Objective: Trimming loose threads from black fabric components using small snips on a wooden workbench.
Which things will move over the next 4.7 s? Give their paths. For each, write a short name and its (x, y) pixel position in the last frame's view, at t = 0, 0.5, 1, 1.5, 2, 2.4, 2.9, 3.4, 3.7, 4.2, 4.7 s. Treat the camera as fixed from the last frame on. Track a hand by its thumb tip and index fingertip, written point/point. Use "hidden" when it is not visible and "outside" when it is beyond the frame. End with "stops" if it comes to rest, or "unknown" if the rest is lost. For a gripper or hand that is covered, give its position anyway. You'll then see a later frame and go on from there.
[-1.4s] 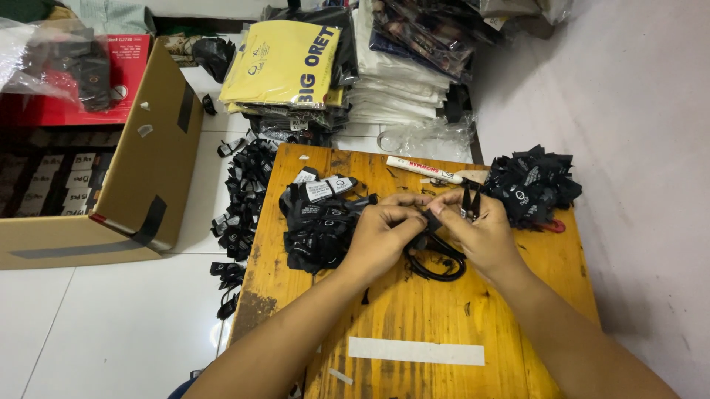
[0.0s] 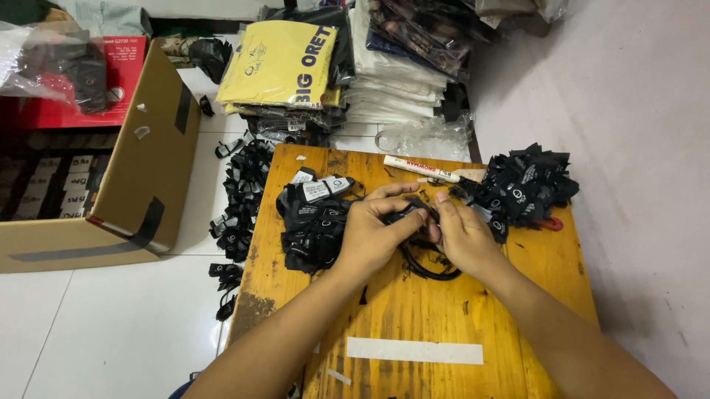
black fabric label bundle: (413, 212) (413, 209) (415, 210) (423, 219) (423, 219) (423, 219) (423, 223) (403, 224) (401, 217) (401, 217) (412, 209)
small black thread snips: (435, 216) (434, 214) (436, 213) hidden hidden hidden (461, 210) (463, 221) (457, 230) (452, 240) (476, 217)
left hand: (425, 213)/(425, 208) (425, 214)/(424, 211) (427, 215)/(428, 211) (426, 219)/(430, 222) (428, 221)/(432, 224) (428, 222)/(434, 225) (420, 206)/(427, 223) (385, 188)/(418, 193) (401, 199)/(415, 186) (399, 194)/(414, 184) (414, 221)/(415, 166)
right hand: (439, 194)/(432, 243) (442, 189)/(435, 243) (444, 189)/(438, 241) (440, 197)/(436, 243) (438, 198)/(433, 245) (438, 197)/(434, 246) (485, 180)/(443, 215) (418, 213)/(420, 206) (413, 230)/(414, 220) (400, 242)/(410, 218) (425, 205)/(429, 202)

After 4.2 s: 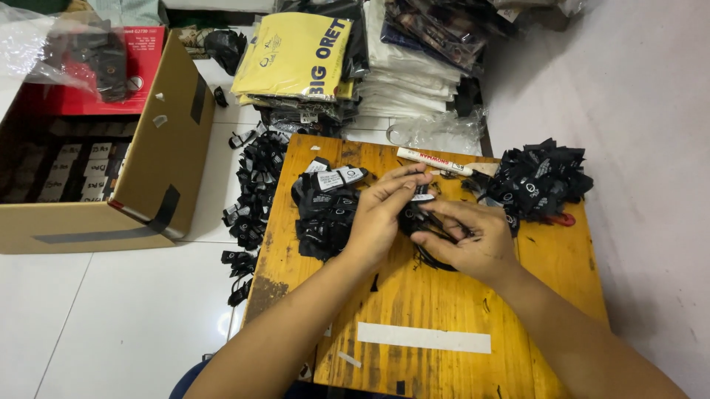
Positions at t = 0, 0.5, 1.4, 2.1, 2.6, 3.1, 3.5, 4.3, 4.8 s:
black fabric label bundle: (416, 206) (427, 199) (430, 203) (430, 201) (423, 196) (423, 201) (423, 202) (428, 203) (428, 206)
small black thread snips: (466, 229) (490, 208) (485, 208) (484, 200) (477, 202) (453, 218) stops
left hand: (414, 184)/(430, 174) (428, 210)/(431, 157) (435, 210)/(432, 188) (438, 208)/(440, 215) (432, 201)/(433, 213) (436, 209)/(435, 211) (436, 207)/(436, 209) (439, 207)/(437, 215) (441, 212)/(438, 222)
right hand: (414, 231)/(425, 207) (440, 195)/(444, 192) (442, 201)/(443, 196) (446, 199)/(448, 191) (494, 173)/(454, 196) (456, 187)/(434, 222) (453, 187)/(439, 223) stops

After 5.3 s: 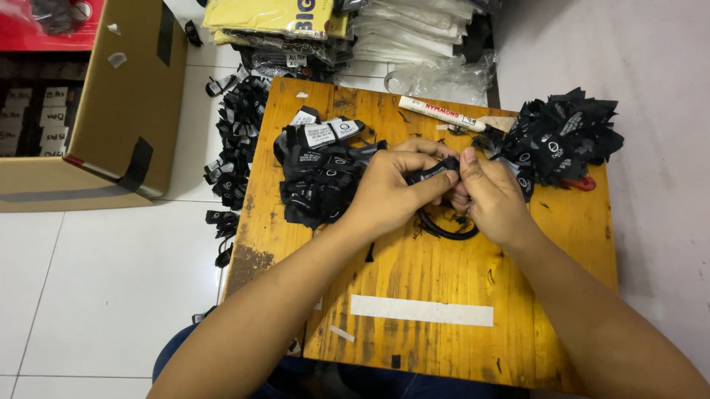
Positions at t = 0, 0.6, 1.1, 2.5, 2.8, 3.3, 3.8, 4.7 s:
small black thread snips: hidden hidden hidden (465, 173) (512, 159) (503, 157) (496, 178) (507, 163)
left hand: (453, 177)/(447, 190) (446, 166)/(446, 187) (450, 165)/(452, 181) (449, 163)/(449, 185) (442, 163)/(446, 163) (452, 167)/(457, 166) (420, 135)/(448, 141) (438, 172)/(439, 116)
right hand: (468, 146)/(463, 197) (473, 141)/(463, 190) (472, 139)/(459, 192) (483, 137)/(467, 188) (561, 137)/(480, 153) (464, 152)/(462, 146) (439, 179)/(446, 170) (445, 158)/(460, 151)

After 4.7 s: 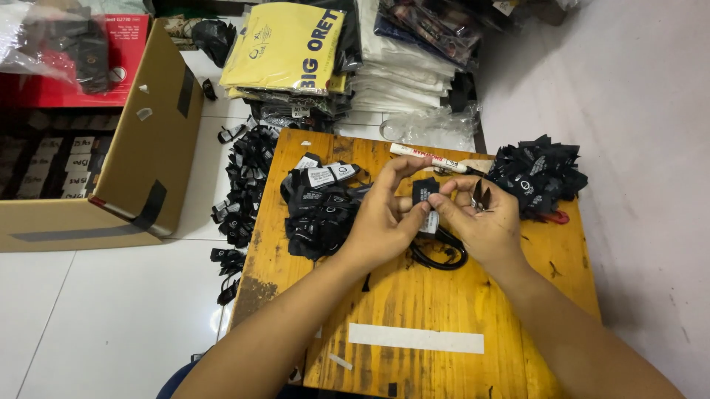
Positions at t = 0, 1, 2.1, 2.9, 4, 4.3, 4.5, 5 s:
small black thread snips: (480, 199) (482, 202) (456, 206) (434, 211) stops
left hand: (423, 208)/(420, 162) (422, 203)/(416, 186) (429, 198)/(430, 198) (418, 196)/(420, 188) stops
right hand: (429, 196)/(441, 190) (439, 192)/(444, 190) (449, 185)/(436, 204) (438, 193)/(425, 214) (442, 188)/(430, 213) (440, 192)/(432, 218) stops

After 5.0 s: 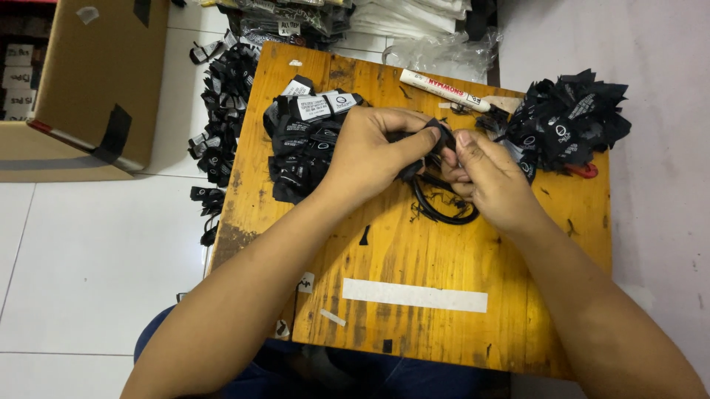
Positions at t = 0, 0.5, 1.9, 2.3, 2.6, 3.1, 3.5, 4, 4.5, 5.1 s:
small black thread snips: (454, 154) (458, 156) (455, 147) (453, 150) (477, 137) (494, 158) (512, 141) (511, 136) (504, 142) (499, 135)
left hand: (437, 134)/(445, 129) (440, 135)/(445, 131) (442, 143)/(450, 135) (443, 145)/(450, 139) (446, 130)/(453, 132) (429, 108)/(447, 128) (431, 138)/(435, 72) (442, 143)/(436, 121) (442, 144)/(441, 124) (451, 139)/(449, 136)
right hand: (461, 134)/(450, 164) (463, 130)/(452, 163) (462, 128)/(453, 163) (461, 128)/(454, 163) (496, 116)/(463, 147) (439, 158)/(444, 147) (452, 145)/(466, 134) (463, 131)/(470, 127) (462, 134)/(462, 131) (457, 139)/(456, 126)

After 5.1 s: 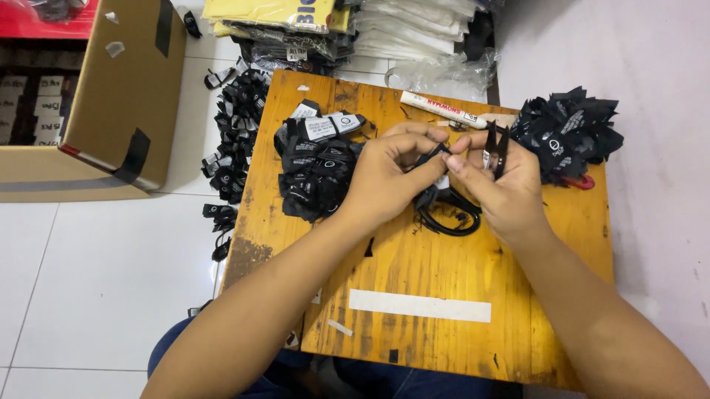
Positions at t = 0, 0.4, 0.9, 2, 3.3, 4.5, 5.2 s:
black fabric label bundle: (436, 162) (437, 162) (437, 159) (424, 154) (426, 155) (436, 148) (440, 153)
small black thread snips: (494, 152) (495, 143) (496, 150) (453, 158) (450, 157) (498, 161) (504, 162)
left hand: (448, 157)/(447, 153) (445, 154)/(445, 158) (444, 154)/(445, 155) (439, 153)/(439, 150) (441, 155)/(441, 150) (436, 153)/(436, 111) (443, 160)/(443, 134)
right hand: (454, 157)/(453, 144) (465, 149)/(457, 149) (453, 156)/(452, 148) (468, 138)/(448, 184) (466, 140)/(455, 193) (453, 154)/(461, 151) (454, 152)/(460, 146)

